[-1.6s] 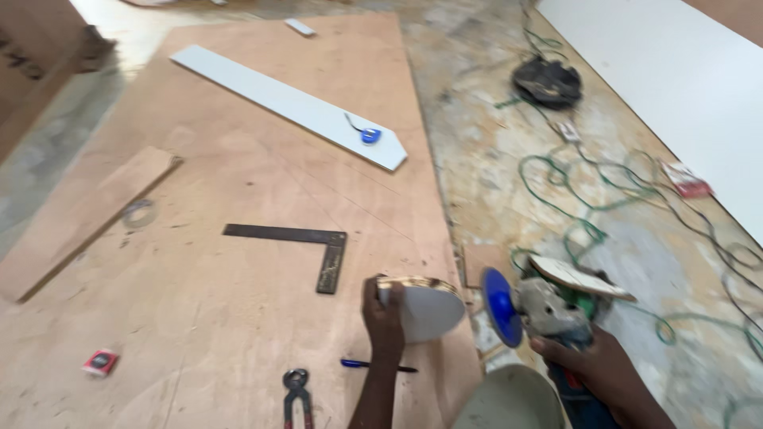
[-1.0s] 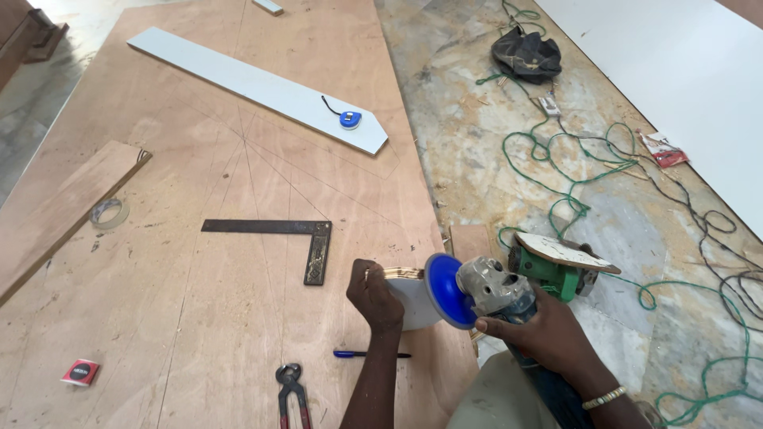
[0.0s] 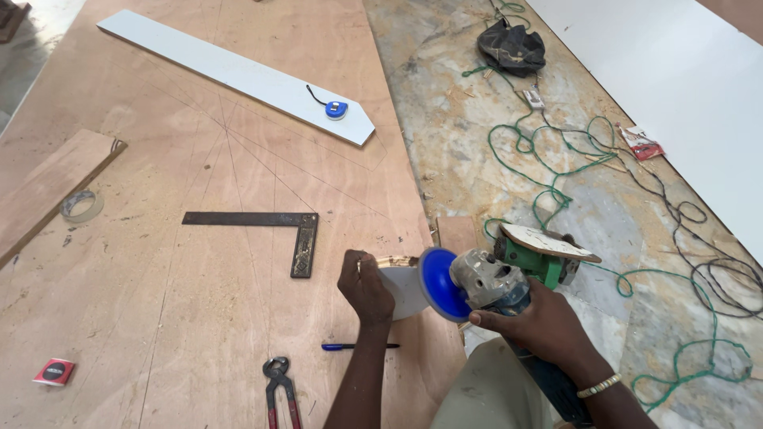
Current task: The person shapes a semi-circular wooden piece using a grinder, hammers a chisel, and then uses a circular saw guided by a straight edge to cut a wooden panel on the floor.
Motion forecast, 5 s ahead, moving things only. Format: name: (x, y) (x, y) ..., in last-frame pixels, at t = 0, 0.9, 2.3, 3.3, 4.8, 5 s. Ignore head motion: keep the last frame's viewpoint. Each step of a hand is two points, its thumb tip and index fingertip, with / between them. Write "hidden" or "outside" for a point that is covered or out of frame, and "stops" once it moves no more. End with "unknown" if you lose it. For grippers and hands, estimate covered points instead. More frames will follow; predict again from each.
white semicircular wooden piece: (403, 287) (401, 280) (400, 282) (417, 257) stops
blue angle grinder: (501, 294) (502, 296) (581, 326) (678, 352) hidden hidden
left hand: (364, 256)/(372, 266) (357, 253)/(366, 262) (341, 224)/(338, 239) (664, 415)/(618, 373) (378, 381)/(368, 373) (282, 413)/(263, 410)
right hand: (471, 319)/(506, 285) (472, 311)/(490, 285) (587, 324)/(560, 324) (689, 362)/(650, 341) (471, 310)/(470, 300) (366, 372)/(358, 353)

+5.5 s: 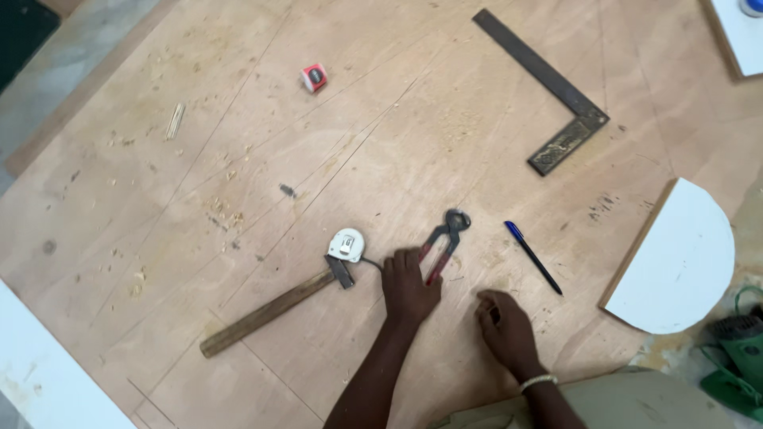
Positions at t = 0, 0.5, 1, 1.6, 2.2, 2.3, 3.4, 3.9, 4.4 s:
white semicircular wooden piece: (676, 260) (676, 260) (676, 260) (676, 260) (676, 260) (676, 260) (658, 286) (640, 275) (653, 268)
wooden-handled hammer: (277, 309) (277, 309) (335, 323) (694, 405) outside outside outside outside outside
left hand: (439, 280)/(418, 250) (385, 284)/(374, 269) (338, 318)/(329, 306) (497, 310)/(493, 298) (476, 314)/(471, 307) (474, 310)/(471, 308) (678, 300)/(675, 295) (687, 257)/(692, 249) (699, 252)/(707, 245)
right hand: (479, 306)/(480, 291) (472, 317)/(476, 302) (488, 303)/(485, 297) (631, 404)/(627, 378) outside outside (704, 318)/(737, 325) (712, 338)/(744, 339) (750, 317)/outside

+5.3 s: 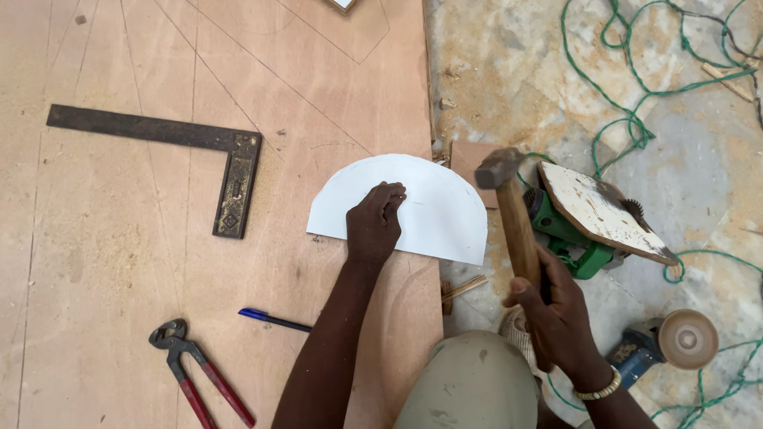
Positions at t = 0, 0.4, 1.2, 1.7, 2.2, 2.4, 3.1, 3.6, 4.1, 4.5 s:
white semicircular wooden piece: (405, 210) (405, 210) (405, 210) (405, 210) (405, 210) (405, 210) (405, 210) (397, 198) (398, 201) (407, 188)
blue angle grinder: (644, 350) (644, 350) (644, 350) (644, 350) (644, 350) (644, 350) (644, 350) (644, 350) (644, 350) (660, 351)
wooden-handled hammer: (522, 250) (461, 243) (439, 240) (435, 236) (421, 242) (423, 238) (453, 273) (265, 353) (304, 414) (304, 414)
blue-capped pen: (283, 322) (283, 322) (283, 322) (283, 322) (283, 322) (283, 322) (283, 322) (283, 322) (307, 266) (253, 235)
left hand: (398, 197)/(401, 189) (397, 198)/(389, 175) (369, 198)/(366, 175) (369, 197)/(366, 174) (369, 196)/(367, 173) (368, 196)/(368, 173) (366, 190)/(364, 171) (294, 349)/(279, 346) (465, 246)/(411, 192) (424, 261)/(389, 185)
right hand: (514, 280)/(515, 249) (474, 279)/(486, 227) (461, 276)/(468, 225) (467, 277)/(465, 227) (458, 279)/(452, 225) (460, 276)/(467, 225) (463, 309)/(475, 255) (457, 271)/(459, 257) (586, 306)/(579, 295) (605, 352)/(612, 343)

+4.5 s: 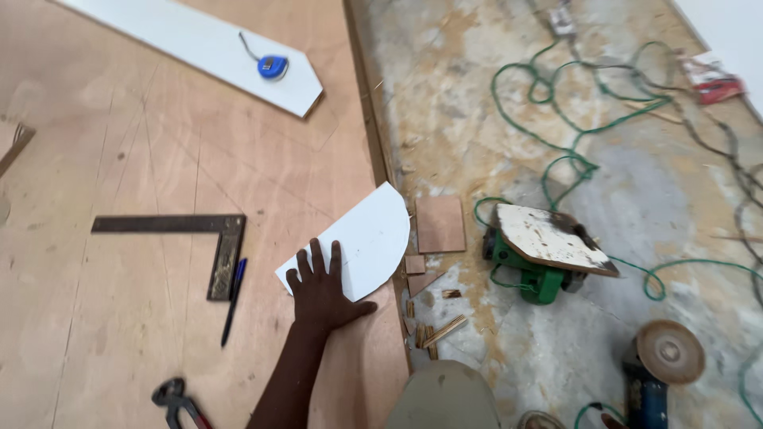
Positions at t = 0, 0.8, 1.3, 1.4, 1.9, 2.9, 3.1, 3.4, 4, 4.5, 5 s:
white semicircular wooden piece: (352, 247) (333, 256) stops
blue angle grinder: (650, 384) (684, 370) (565, 416) (545, 391) (504, 343) (444, 245) (443, 248) (443, 242) (444, 246) (451, 228) (451, 268)
left hand: (370, 311)/(331, 246) (457, 335)/(442, 297) outside/(514, 373) outside/(497, 364) (467, 360)/(466, 346) (348, 232)/(330, 208) stops
right hand: (593, 391)/(603, 382) (617, 386)/(654, 385) (609, 418)/(545, 355) (601, 411)/(528, 350) (538, 325)/(477, 320) (417, 212)/(421, 229) (419, 219)/(422, 238) (416, 214)/(421, 231) (418, 215)/(418, 231) (420, 202)/(427, 222) (430, 239)/(432, 257)

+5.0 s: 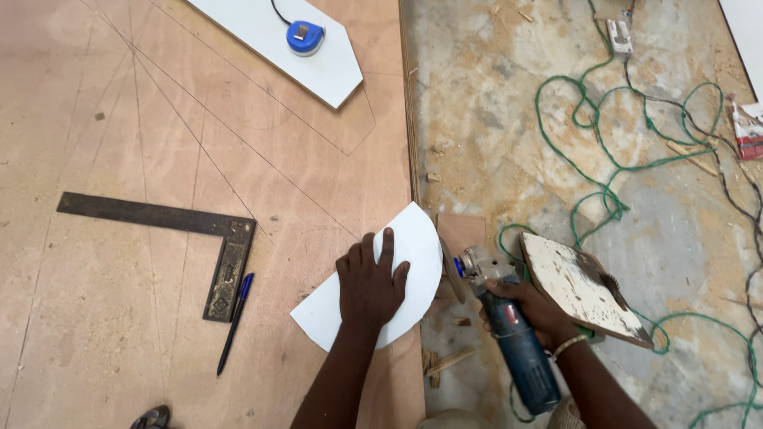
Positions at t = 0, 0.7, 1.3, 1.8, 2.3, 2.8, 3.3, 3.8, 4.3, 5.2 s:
blue angle grinder: (507, 316) (496, 338) (492, 344) (487, 339) (487, 349) (487, 358) (476, 351) (472, 357) (477, 379) (476, 386)
left hand: (405, 264)/(386, 233) (402, 262)/(381, 232) (401, 263)/(379, 233) (400, 263)/(376, 232) (401, 261)/(376, 232) (399, 260)/(375, 233) (395, 257)/(369, 233) (391, 254)/(358, 233) (384, 252)/(349, 237) (374, 254)/(332, 240)
right hand: (490, 282)/(485, 298) (484, 296)/(476, 307) (482, 304)/(471, 317) (478, 301)/(470, 312) (479, 308)/(469, 319) (478, 316)/(468, 328) (472, 313)/(461, 326) (467, 321)/(460, 335) (467, 338)/(460, 348) (469, 345)/(462, 355)

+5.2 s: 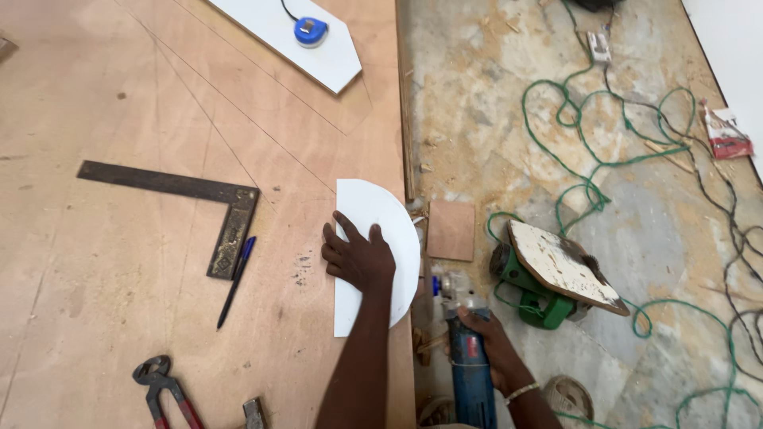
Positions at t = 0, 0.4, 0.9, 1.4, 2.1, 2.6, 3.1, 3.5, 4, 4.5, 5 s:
blue angle grinder: (467, 343) (470, 334) (468, 342) (470, 354) (471, 351) (472, 349) (480, 347) (480, 368) (478, 366) (480, 380) (483, 347)
left hand: (376, 222)/(338, 208) (395, 243)/(376, 213) (395, 243)/(374, 214) (391, 241)/(367, 214) (390, 238)/(362, 213) (389, 237)/(358, 214) (387, 236)/(358, 216) (387, 236)/(361, 215) (386, 235)/(359, 216) (386, 235)/(359, 217) (409, 271)/(396, 226)
right hand: (462, 304)/(456, 317) (462, 296)/(456, 311) (463, 304)/(453, 319) (463, 317)/(457, 330) (464, 317)/(459, 331) (466, 314)/(460, 327) (472, 314)/(466, 327) (475, 334)/(465, 343) (474, 335)/(467, 345) (474, 348)/(468, 358) (472, 312)/(469, 316)

